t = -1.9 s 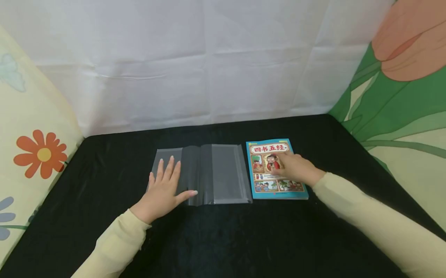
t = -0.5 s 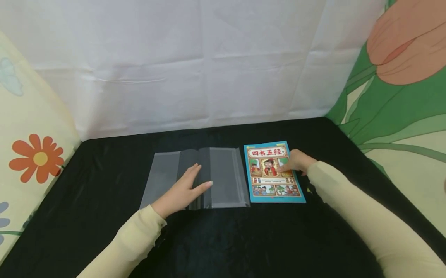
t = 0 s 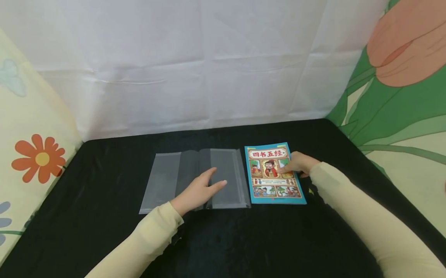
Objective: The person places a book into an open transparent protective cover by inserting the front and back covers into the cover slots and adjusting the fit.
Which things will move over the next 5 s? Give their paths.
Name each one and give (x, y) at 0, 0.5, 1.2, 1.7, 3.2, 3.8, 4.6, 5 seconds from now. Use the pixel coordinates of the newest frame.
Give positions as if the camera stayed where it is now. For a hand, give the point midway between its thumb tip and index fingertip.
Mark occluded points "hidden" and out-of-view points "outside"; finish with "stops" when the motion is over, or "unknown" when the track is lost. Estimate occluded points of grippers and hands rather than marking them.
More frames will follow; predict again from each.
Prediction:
left hand: (230, 175) (242, 175) (251, 177) (257, 176) (260, 175) (271, 181) (271, 179) (267, 178)
right hand: (292, 170) (291, 169) (291, 169) (291, 169) (290, 170) (290, 171) (293, 166) (295, 159)

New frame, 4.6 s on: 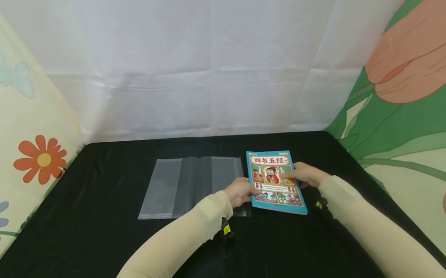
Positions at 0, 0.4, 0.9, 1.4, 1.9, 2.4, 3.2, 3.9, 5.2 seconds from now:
blue illustrated Chinese book: (274, 180) (272, 179) (272, 178) (271, 178) (269, 177) (269, 177) (265, 175) (261, 175) (250, 176)
left hand: (270, 187) (267, 186) (266, 186) (264, 185) (263, 185) (262, 185) (258, 184) (253, 183) (241, 186)
right hand: (292, 175) (295, 169) (296, 167) (296, 165) (295, 167) (295, 166) (292, 167) (287, 167) (277, 166)

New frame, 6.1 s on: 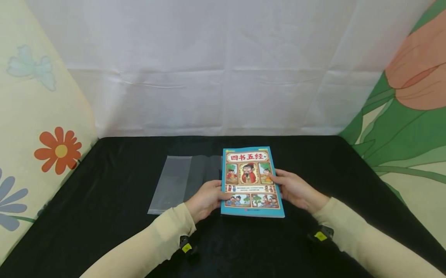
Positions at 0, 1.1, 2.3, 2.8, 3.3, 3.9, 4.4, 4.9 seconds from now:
blue illustrated Chinese book: (249, 180) (244, 183) (239, 184) (237, 184) (235, 185) stops
left hand: (242, 188) (236, 190) (232, 191) (230, 191) (229, 191) (225, 189) (218, 188) (211, 186)
right hand: (279, 171) (273, 176) (268, 177) (266, 179) (263, 182) (260, 184) stops

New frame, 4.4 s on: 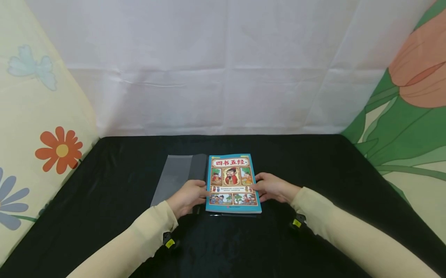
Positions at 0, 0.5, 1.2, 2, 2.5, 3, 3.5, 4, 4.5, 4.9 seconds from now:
left hand: (218, 187) (210, 186) (187, 183) (190, 187) stops

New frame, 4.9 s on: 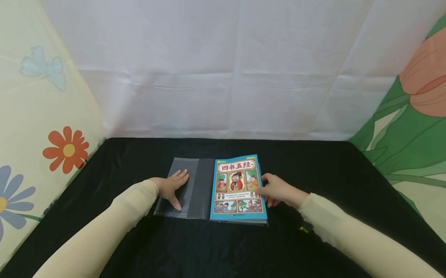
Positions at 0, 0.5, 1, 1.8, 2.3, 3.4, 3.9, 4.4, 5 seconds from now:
right hand: (266, 186) (263, 174) (256, 163) (238, 163) (232, 171) (222, 180) (221, 185) (218, 188) (212, 190)

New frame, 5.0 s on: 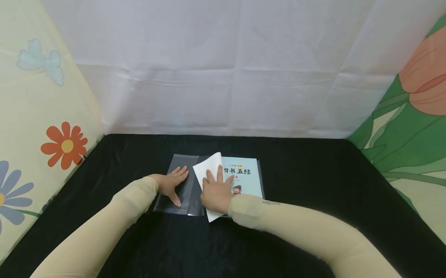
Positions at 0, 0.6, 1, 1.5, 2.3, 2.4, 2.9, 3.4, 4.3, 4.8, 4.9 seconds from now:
right hand: (212, 187) (206, 185) (204, 184) (203, 182) (202, 181) (202, 181) (202, 179) (201, 199) (204, 203) stops

